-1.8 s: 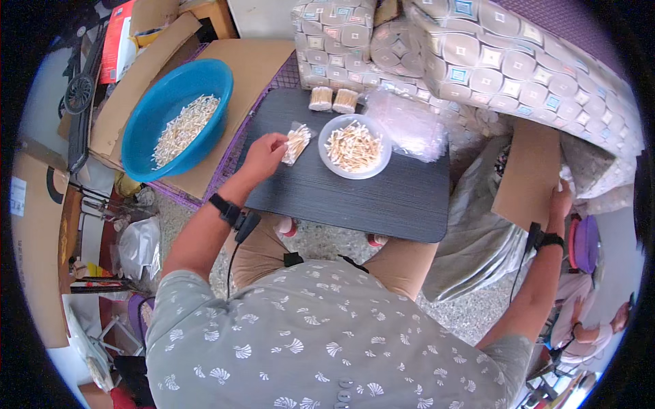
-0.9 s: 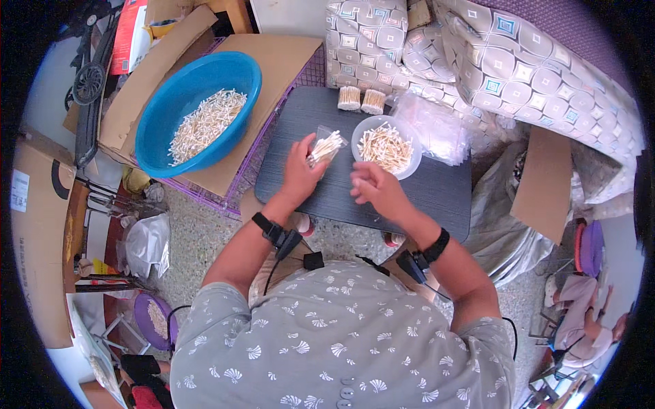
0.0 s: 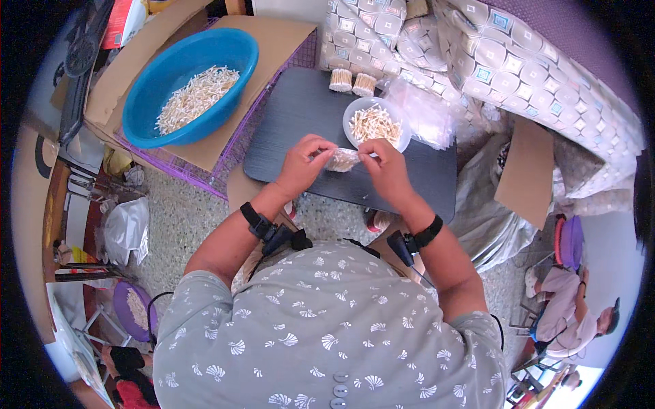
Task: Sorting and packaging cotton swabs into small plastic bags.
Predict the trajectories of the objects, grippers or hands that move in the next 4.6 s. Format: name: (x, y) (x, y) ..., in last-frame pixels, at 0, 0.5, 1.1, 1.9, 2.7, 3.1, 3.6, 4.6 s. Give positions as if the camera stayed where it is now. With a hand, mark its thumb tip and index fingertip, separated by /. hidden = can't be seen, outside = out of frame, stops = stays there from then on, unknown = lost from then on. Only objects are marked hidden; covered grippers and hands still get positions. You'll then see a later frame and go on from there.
small clear bag of cotton swabs: (343, 160) (342, 162) (341, 161) (335, 160) (337, 160) (334, 160) (333, 158) (328, 165)
left hand: (329, 155)/(331, 151) (330, 154)/(333, 149) (325, 153)/(329, 149) (337, 170)/(332, 144) (344, 176)/(332, 145) (335, 170)/(325, 144) (329, 167)/(330, 150) (334, 175)/(335, 153)
right hand: (364, 158)/(363, 152) (363, 160)/(365, 155) (351, 176)/(352, 143) (350, 172)/(352, 149) (331, 179)/(341, 149) (339, 176)/(350, 148) (340, 174)/(346, 160) (341, 173)/(341, 159)

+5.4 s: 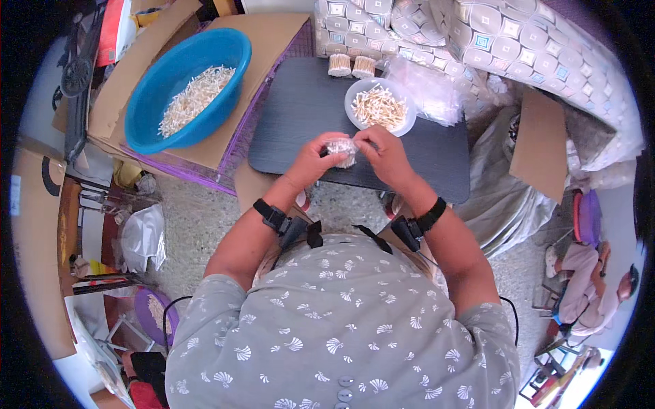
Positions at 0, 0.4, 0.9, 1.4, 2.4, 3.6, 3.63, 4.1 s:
small clear bag of cotton swabs: (341, 151) (346, 153) (351, 144) (360, 157) (359, 163) (363, 154) stops
left hand: (344, 157)/(345, 136) (339, 148)/(344, 142) (345, 133)/(352, 132) (357, 165)/(356, 138) (362, 165)/(362, 149) (362, 163)/(357, 144) (363, 163)/(358, 144) (367, 165)/(363, 148)
right hand: (359, 144)/(361, 140) (372, 149)/(371, 145) (383, 135)/(381, 130) (376, 151)/(377, 149) (370, 181)/(358, 148) (381, 149)/(383, 147) (380, 149)/(381, 147) (368, 150)/(366, 139)

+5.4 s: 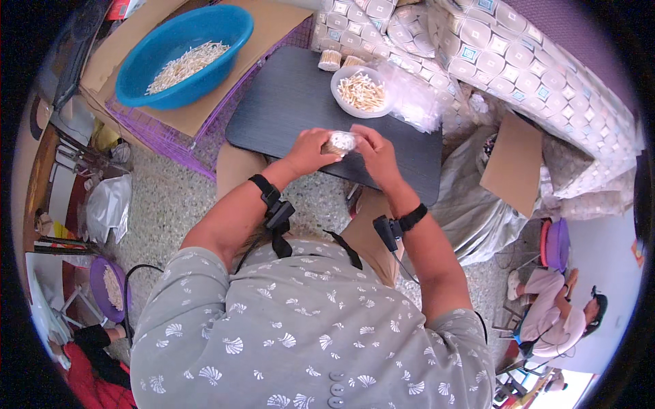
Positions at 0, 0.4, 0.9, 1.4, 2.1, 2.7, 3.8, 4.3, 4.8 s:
small clear bag of cotton swabs: (341, 143) (332, 133) (330, 138) (335, 134) (337, 141) (333, 140) stops
left hand: (338, 159)/(334, 138) (334, 150)/(332, 135) (329, 149)/(329, 137) (336, 149)/(339, 130) (329, 145)/(332, 130) (333, 151)/(335, 132) stops
right hand: (356, 141)/(351, 136) (353, 145)/(352, 131) (341, 151)/(344, 143) (342, 146)/(348, 129) (346, 147)/(349, 133) (340, 153)/(342, 129) (342, 165)/(345, 133) (344, 154)/(351, 126) (339, 158)/(339, 134)

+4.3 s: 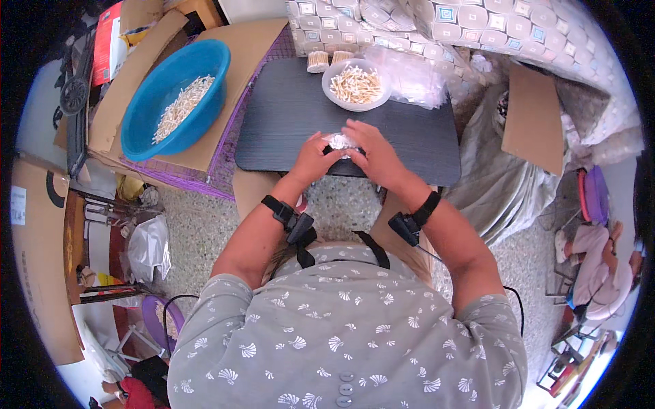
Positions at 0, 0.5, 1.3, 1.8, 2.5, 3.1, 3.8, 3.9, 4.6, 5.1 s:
small clear bag of cotton swabs: (340, 144) (336, 144) (346, 141) (348, 140) (356, 143) (343, 148) (345, 149) (345, 150) (366, 135) (360, 136)
left hand: (343, 153)/(343, 144) (343, 154)/(342, 144) (349, 158)/(345, 134) (350, 154)/(351, 137) (332, 135)/(356, 143) (317, 121)/(345, 122) (316, 114)/(349, 113) (316, 113)/(349, 113) (333, 114)/(359, 111) (330, 112)/(361, 110)
right hand: (351, 153)/(350, 124) (347, 158)/(341, 135) (355, 129)/(355, 123) (366, 122)/(365, 125) (369, 122)/(366, 131) (356, 129)/(358, 137) (361, 127)/(362, 139) (362, 128)/(363, 140) (380, 123)/(367, 127) (379, 118)/(370, 127)

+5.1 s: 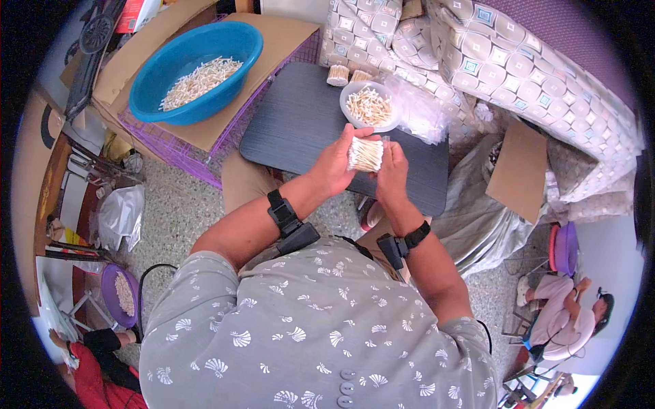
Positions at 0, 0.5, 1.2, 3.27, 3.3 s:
small clear bag of cotton swabs: (366, 154) (368, 152) (348, 161) (333, 163) (334, 161)
left hand: (346, 126)/(373, 132) (363, 161)/(368, 145) (346, 169)/(348, 151) (335, 174)/(336, 161) (335, 172)/(336, 160)
right hand: (386, 143)/(376, 149) (389, 140)/(389, 139) (353, 173)/(355, 146) (341, 160)/(340, 148) (340, 159)/(339, 147)

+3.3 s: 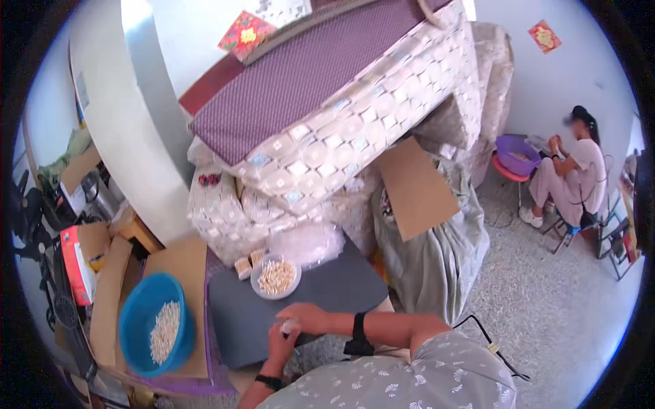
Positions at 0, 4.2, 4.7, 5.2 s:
small clear bag of cotton swabs: (288, 327) (304, 312) (296, 318) (265, 310)
rectangular brown cardboard sheet: (414, 189) (414, 189) (423, 185) (390, 230)
left hand: (298, 331)/(291, 324) (307, 322)/(300, 311) (302, 327)/(294, 315) (264, 311)/(240, 304)
right hand: (287, 326)/(280, 318) (455, 399)/(418, 387) (447, 195)/(458, 189) (387, 269)/(388, 261)

